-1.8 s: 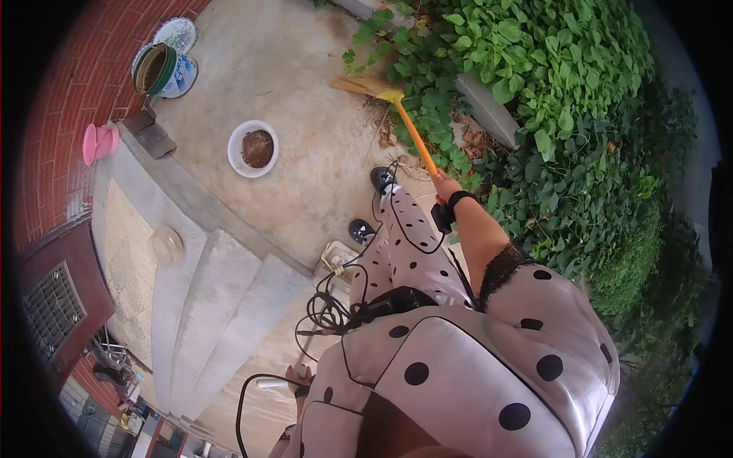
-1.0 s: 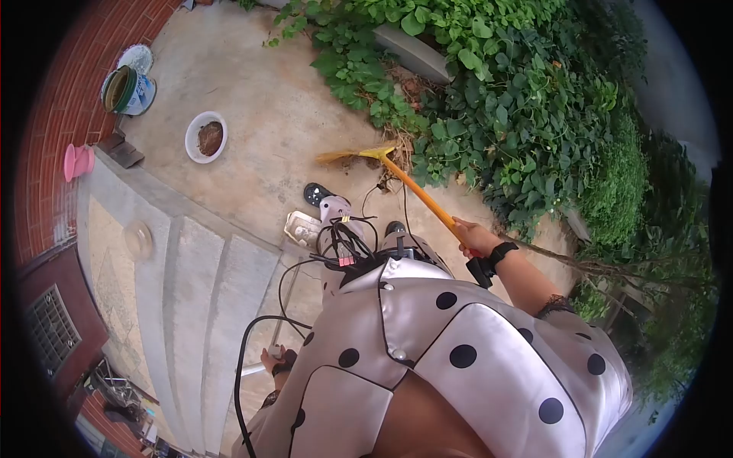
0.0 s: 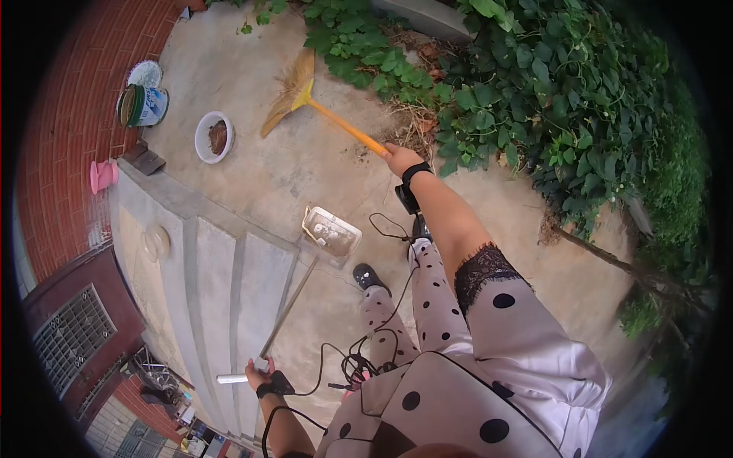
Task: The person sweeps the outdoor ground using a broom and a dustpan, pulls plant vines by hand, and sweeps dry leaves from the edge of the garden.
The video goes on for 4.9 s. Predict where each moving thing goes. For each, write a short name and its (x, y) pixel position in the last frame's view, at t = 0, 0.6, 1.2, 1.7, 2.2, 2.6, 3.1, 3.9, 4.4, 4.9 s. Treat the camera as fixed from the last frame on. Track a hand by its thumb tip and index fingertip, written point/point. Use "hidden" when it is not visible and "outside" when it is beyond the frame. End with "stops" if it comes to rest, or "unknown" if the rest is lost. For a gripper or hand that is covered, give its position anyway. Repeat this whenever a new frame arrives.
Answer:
straw broom with orange handle: (324, 111) (445, 165) (422, 325) (331, 238) (440, 299) (477, 352) (387, 263) (512, 331) (388, 268) (401, 228)
long-handled white dustpan: (329, 237) (326, 243) (324, 265) (329, 262) (331, 263) (331, 264) (336, 261) stops
pile of dry leaves and twigs: (415, 132) (411, 162) (385, 292) (398, 296) (408, 283) (418, 225) stops
left hand: (248, 361)/(252, 360) (233, 343)/(237, 341) (233, 350)/(235, 343) (238, 352)/(239, 346) (249, 360)/(248, 354) stops
right hand: (385, 152)/(388, 144) (465, 236)/(462, 253) (449, 384)/(442, 390) (379, 293)/(377, 272) (459, 357)/(461, 343) (483, 420)/(487, 405) (427, 303)/(423, 290) (500, 399)/(507, 387) (439, 314)/(435, 301) (452, 296)/(450, 283)

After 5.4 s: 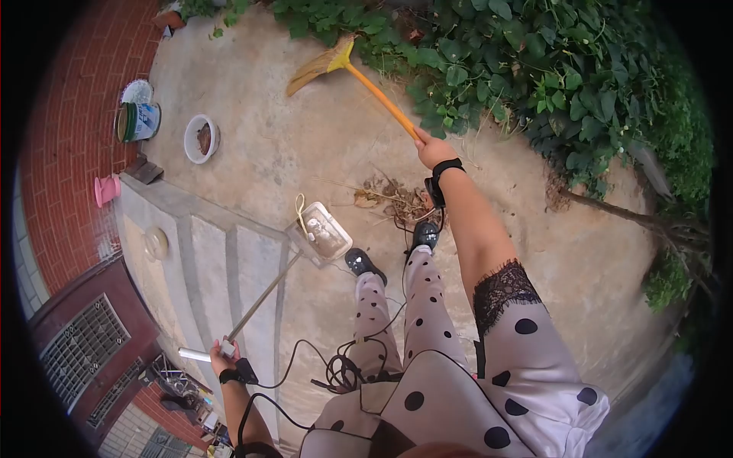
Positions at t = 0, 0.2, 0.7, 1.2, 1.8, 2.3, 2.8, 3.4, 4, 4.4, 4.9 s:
straw broom with orange handle: (362, 79) (431, 84) (404, 228) (467, 335) (495, 360) (497, 316) (426, 171) (422, 64) (300, 8) (301, 44) (294, 42)
green vine with large lobed leaves: (338, 23) (338, 23) (338, 23) (338, 23) (338, 23) (338, 23) (338, 23) (338, 23) (338, 23) (307, 25) (289, 7)
left hand: (216, 346)/(216, 341) (215, 343)/(217, 338) (210, 339)/(213, 334) (215, 340)/(218, 336) (269, 377)/(271, 367) (241, 345)/(249, 332) (132, 244)/(141, 236) (125, 41)/(130, 44) outside outside outside
right hand: (418, 142)/(417, 129) (467, 161)/(471, 149) (419, 306)/(426, 291) (457, 385)/(466, 375) (479, 393)/(483, 382) (493, 380)/(493, 375) (461, 273)/(458, 282) (419, 106)/(422, 116) (211, 53)/(211, 56) (207, 70)/(208, 74) (206, 78)/(211, 82)

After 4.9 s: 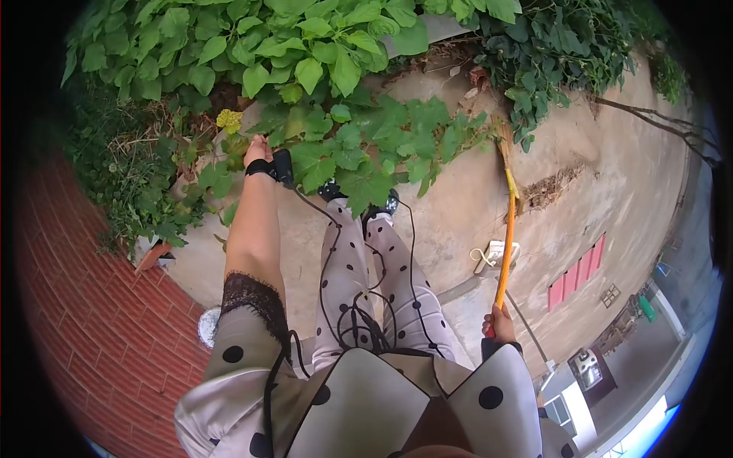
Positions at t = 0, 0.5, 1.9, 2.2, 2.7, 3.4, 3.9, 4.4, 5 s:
straw broom with orange handle: (512, 212) (522, 252) (379, 311) (385, 340) (402, 370) (540, 345) (589, 328) (589, 339) (446, 274)
green vine with large lobed leaves: (366, 143) (337, 144) (239, 180) (353, 179) (387, 218) (242, 170) (257, 232) (308, 250) (263, 254)
tangle of dry straw-colored stems: (487, 135) (414, 207) (353, 273) (434, 317) (448, 350) (513, 340) (523, 303) (414, 217) (414, 217)
left hand: (256, 133)/(262, 134) (210, 151)/(225, 156) (141, 255)/(158, 240) (276, 365)/(270, 342) (348, 366)/(352, 346) (128, 269)/(123, 237) (189, 326)/(171, 293) (323, 363)/(299, 351) (305, 374)/(295, 369)
right hand: (495, 305)/(494, 301) (503, 326)/(502, 319) (320, 299)/(320, 302) (351, 328)/(349, 330) (404, 363)/(397, 361) (537, 358)/(534, 364) (581, 318)/(572, 314) (542, 352)/(533, 350) (363, 328)/(365, 323)

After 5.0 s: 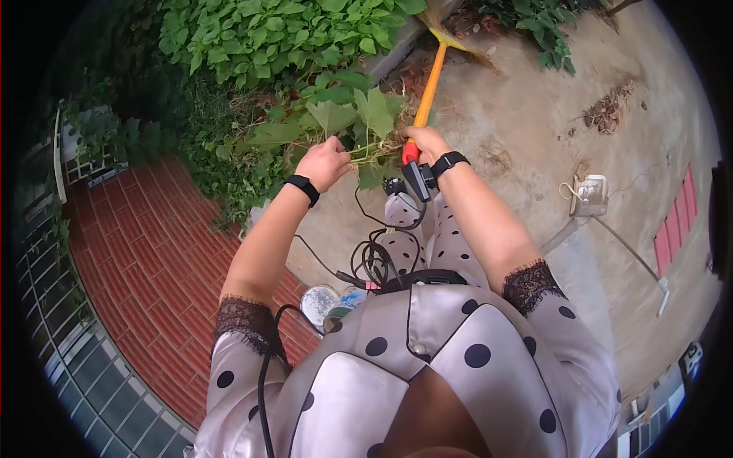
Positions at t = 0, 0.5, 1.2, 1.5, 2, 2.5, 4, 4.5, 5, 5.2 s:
straw broom with orange handle: (436, 69) (552, 75) (672, 233) (639, 190) (531, 149) (371, 62) (497, 160) (312, 225) (362, 182) (431, 157)
green vine with large lobed leaves: (338, 126) (335, 139) (234, 140) (219, 158) (215, 146) (279, 155) (245, 158) (243, 164) (235, 160) (243, 158)
reddish-brown dry leaves: (412, 80) (412, 80) (412, 80) (412, 80) (412, 80) (412, 80) (465, 132) (463, 138) stops
left hand: (351, 168)/(343, 163) (288, 188)/(282, 187) (206, 182)/(218, 190) (194, 181)/(209, 182) (151, 190)/(158, 188) (215, 194)/(218, 191) (210, 201)/(216, 198) (205, 202)/(211, 199) (204, 203)/(210, 201) (213, 197)/(220, 196)
right hand: (399, 132)/(403, 135) (536, 106)/(536, 108) (656, 184)/(650, 184) (633, 203)/(631, 200) (499, 219)/(498, 221) (385, 113)/(398, 107) (528, 254)/(530, 244) (376, 260)/(376, 245) (424, 216)/(426, 202) (478, 215)/(485, 204)

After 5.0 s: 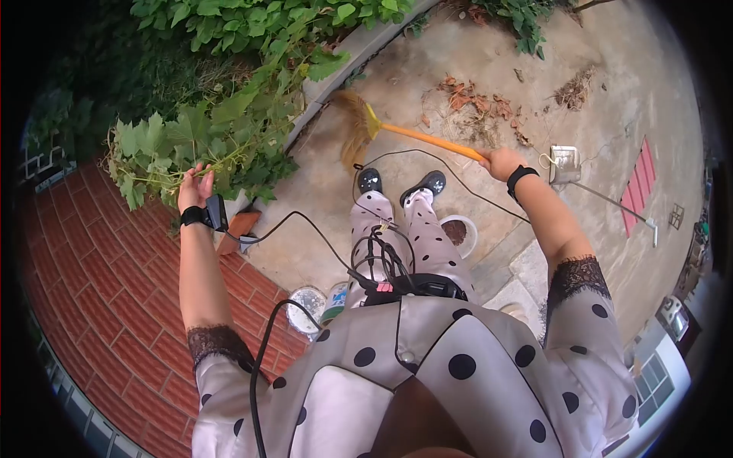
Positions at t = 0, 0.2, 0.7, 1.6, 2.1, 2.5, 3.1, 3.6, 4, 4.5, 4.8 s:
straw broom with orange handle: (407, 133) (471, 110) (572, 135) (582, 131) (625, 83) (627, 61) (620, 42) (605, 50) (577, 59) (584, 48) (601, 34)
green vine with large lobed leaves: (212, 135) (224, 131) (247, 133) (365, 87) stops
reddish-brown dry leaves: (479, 101) (479, 101) (559, 135) (563, 97) stops
dark green bean vine: (525, 27) (525, 27) (525, 27) (525, 27) (525, 27) (525, 27) (525, 27) (525, 27) (528, 27) (515, 22) outside
left hand: (185, 174)/(194, 170) (201, 161)/(212, 159) (220, 191)/(219, 195) (367, 186)/(369, 200) (459, 108)/(446, 116) outside outside (552, 7)/outside (525, 13)/(527, 3) (519, 3)/(514, 3) outside
right hand: (483, 162)/(479, 150) (522, 162)/(522, 154) (591, 219)/(591, 211) (609, 181)/(607, 173) (647, 154)/(644, 149) (646, 121)/(640, 119) (636, 74)/(631, 74) (632, 89)/(629, 84) (612, 74)/(602, 77) (615, 68)/(607, 70) (622, 57)/(617, 61)

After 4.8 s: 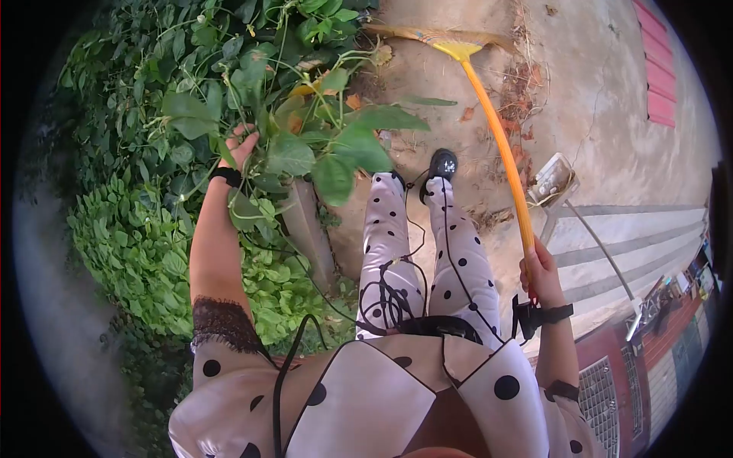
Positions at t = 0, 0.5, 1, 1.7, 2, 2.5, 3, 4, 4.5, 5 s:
straw broom with orange handle: (490, 114) (473, 174) (346, 192) (506, 211) (389, 303) (385, 257) (499, 189) (426, 188) (397, 261) (402, 264)
dark green bean vine: (298, 132) (203, 138) (225, 154) (236, 156) (243, 159) (244, 172) (253, 157) (252, 165) (243, 162) (261, 170)
left hand: (257, 135)/(252, 125) (195, 181)/(194, 180) (211, 184)/(205, 178) (220, 182)/(215, 174) (227, 188)/(222, 180) (232, 201)/(228, 194) (224, 200)/(216, 191) (230, 196)/(229, 197) (227, 192)/(224, 191) (237, 200)/(239, 199)
right hand: (529, 250)/(526, 235) (550, 313)/(558, 288) (401, 268)/(405, 243) (550, 348)/(562, 327) (501, 371)/(499, 351) (461, 251)/(457, 234) (576, 275)/(576, 260) (526, 250)/(525, 234) (522, 340)/(524, 321) (480, 319)/(478, 310)

